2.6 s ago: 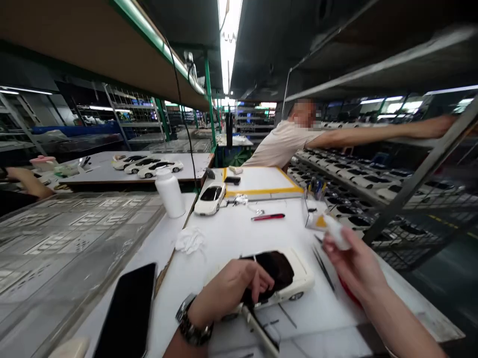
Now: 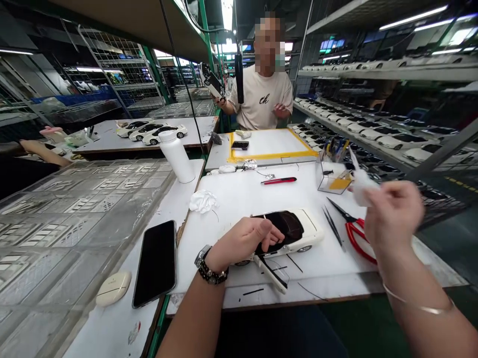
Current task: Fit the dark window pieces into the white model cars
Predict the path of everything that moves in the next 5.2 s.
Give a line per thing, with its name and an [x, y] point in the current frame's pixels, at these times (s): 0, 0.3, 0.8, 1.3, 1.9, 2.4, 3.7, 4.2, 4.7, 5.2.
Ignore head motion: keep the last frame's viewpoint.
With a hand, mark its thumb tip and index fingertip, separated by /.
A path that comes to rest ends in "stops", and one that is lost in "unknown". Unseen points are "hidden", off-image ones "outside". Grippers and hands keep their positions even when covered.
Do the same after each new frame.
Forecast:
small white glue bottle: [363, 185] [319, 180] [310, 190] stops
black metal tweezers: [333, 226] [333, 226] [331, 225] [369, 259] [316, 260] [317, 262] [316, 268] [313, 267] [306, 252] [298, 236]
left hand: [271, 218]/[271, 255] [264, 234]/[267, 265] [262, 254]/[261, 273] [261, 256]/[261, 275] [261, 257]/[260, 274] [266, 264]/[262, 268] unknown
right hand: [364, 192]/[381, 197] [311, 191]/[324, 185] [346, 238]/[330, 232] [384, 262]/[378, 261] [310, 261]/[318, 272] [310, 262]/[319, 273] [305, 268]/[315, 276] [302, 265]/[312, 275] [281, 237]/[284, 234] [289, 240]/[296, 242]

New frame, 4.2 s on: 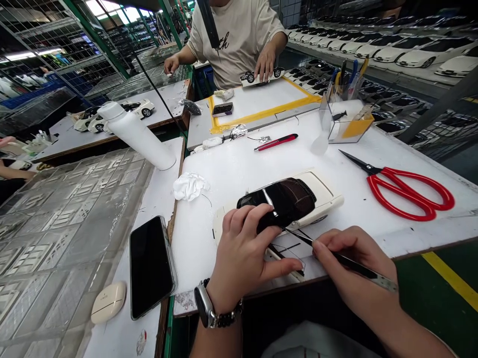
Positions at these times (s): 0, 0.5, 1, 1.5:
left hand: [305, 267]/[282, 231] [288, 266]/[274, 240] [283, 261]/[273, 242] [283, 260]/[273, 242]
right hand: [318, 244]/[333, 255] [287, 214]/[290, 211] [299, 219]/[310, 222] [298, 219]/[307, 221]

